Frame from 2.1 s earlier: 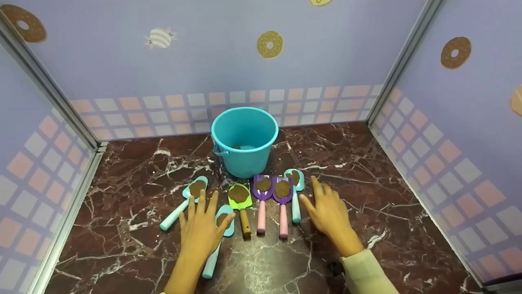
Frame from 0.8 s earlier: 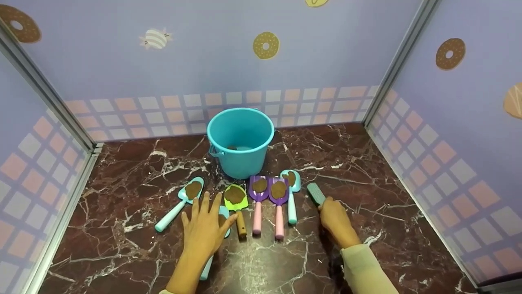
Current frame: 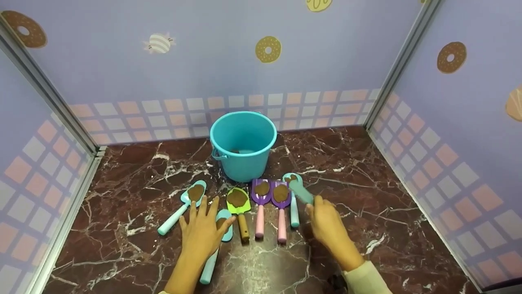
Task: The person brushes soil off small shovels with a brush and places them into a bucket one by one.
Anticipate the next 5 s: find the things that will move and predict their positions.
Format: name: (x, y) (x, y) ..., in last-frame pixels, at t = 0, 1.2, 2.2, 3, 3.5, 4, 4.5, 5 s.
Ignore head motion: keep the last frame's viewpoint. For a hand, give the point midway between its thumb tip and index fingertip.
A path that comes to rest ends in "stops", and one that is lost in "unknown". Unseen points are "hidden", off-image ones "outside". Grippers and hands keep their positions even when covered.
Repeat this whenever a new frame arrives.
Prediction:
gray-green cleaning brush: (303, 194) (274, 223) (274, 216) (252, 200) (258, 195) (255, 195) (257, 197) (265, 192)
light blue toy shovel: (185, 206) (185, 206) (205, 204) (244, 198) (244, 203) (242, 204) (243, 206) (244, 208)
left hand: (223, 204) (180, 205) (199, 205) (233, 206) (234, 206) (230, 204) (235, 207) (236, 208)
right hand: (308, 203) (283, 231) (281, 221) (261, 206) (268, 200) (264, 202) (264, 202) (270, 196)

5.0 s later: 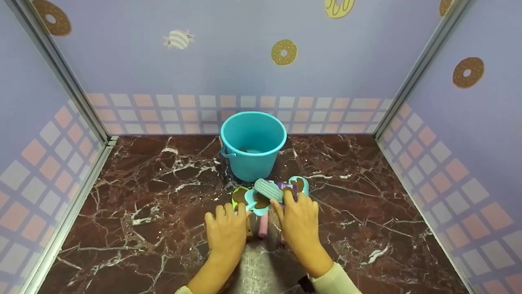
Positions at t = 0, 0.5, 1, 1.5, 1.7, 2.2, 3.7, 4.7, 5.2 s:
gray-green cleaning brush: (272, 192) (263, 201) (273, 195) (260, 204) (266, 201) (273, 197) (257, 204) (272, 194) (258, 208)
right hand: (276, 196) (269, 206) (277, 199) (268, 210) (272, 208) (278, 204) (265, 209) (277, 201) (267, 214)

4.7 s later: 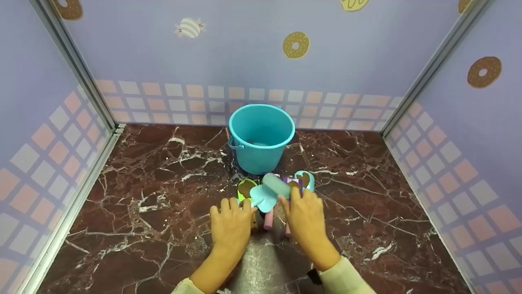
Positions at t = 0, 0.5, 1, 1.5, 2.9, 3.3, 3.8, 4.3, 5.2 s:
gray-green cleaning brush: (279, 187) (265, 201) (285, 188) (284, 191) (275, 197) (269, 199) (270, 196) (287, 182) (272, 192)
left hand: (247, 203) (247, 203) (244, 207) (249, 208) (252, 210) stops
right hand: (284, 194) (273, 207) (289, 198) (290, 200) (281, 206) (277, 206) (277, 203) (290, 192) (279, 200)

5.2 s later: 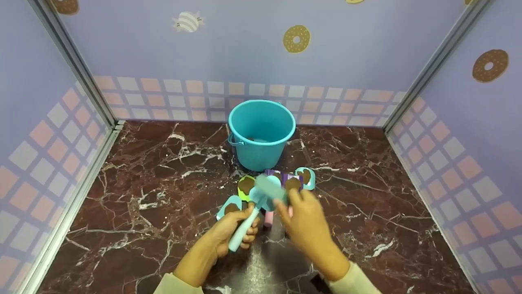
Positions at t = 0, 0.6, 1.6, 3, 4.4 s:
gray-green cleaning brush: (272, 189) (288, 180) (291, 182) (280, 197) (279, 204)
light blue toy shovel: (256, 211) (254, 208) (252, 209) (244, 134) (253, 133)
left hand: (251, 212) (248, 211) (246, 211) (239, 136) (248, 129)
right hand: (279, 198) (292, 189) (297, 191) (287, 206) (285, 210)

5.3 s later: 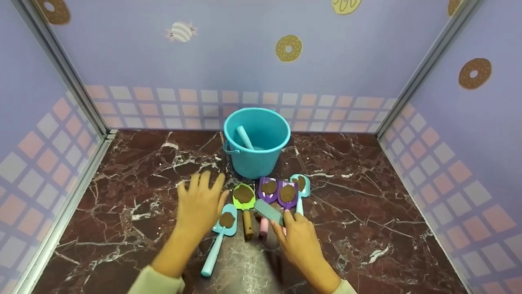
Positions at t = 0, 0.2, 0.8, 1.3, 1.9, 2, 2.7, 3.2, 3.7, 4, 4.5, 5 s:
gray-green cleaning brush: (271, 213) (270, 213) (269, 219) (267, 221) (268, 221) (267, 222) (266, 205) (259, 204) (269, 201) (280, 192) (266, 200) (279, 193)
light blue toy shovel: (219, 238) (219, 238) (222, 235) (218, 237) (214, 236) (214, 236) (238, 211) (247, 209) (249, 211) (244, 214) stops
left hand: (224, 178) (225, 188) (219, 226) (212, 234) (211, 230) (211, 229) (231, 207) (239, 205) (241, 208) (237, 210) stops
right hand: (276, 215) (275, 213) (275, 227) (272, 228) (272, 229) (272, 229) (272, 214) (266, 212) (275, 207) (282, 201) (271, 208) (283, 203)

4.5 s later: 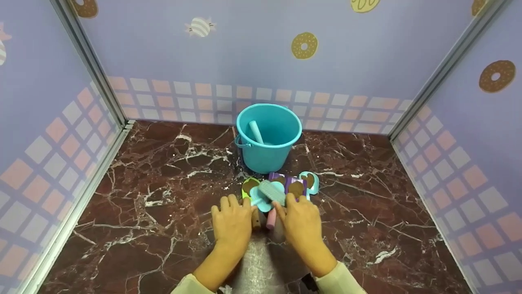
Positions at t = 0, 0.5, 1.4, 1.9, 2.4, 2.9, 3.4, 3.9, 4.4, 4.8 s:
gray-green cleaning brush: (274, 194) (288, 188) (278, 190) (277, 189) (267, 198) (278, 188) (287, 187) (289, 183) (279, 192) (265, 201)
left hand: (248, 201) (244, 202) (245, 202) (247, 202) (247, 201) (247, 203) (248, 204) (252, 209) (253, 207) (252, 213)
right hand: (279, 201) (291, 198) (282, 199) (282, 197) (275, 206) (283, 197) (291, 195) (294, 193) (283, 202) (272, 209)

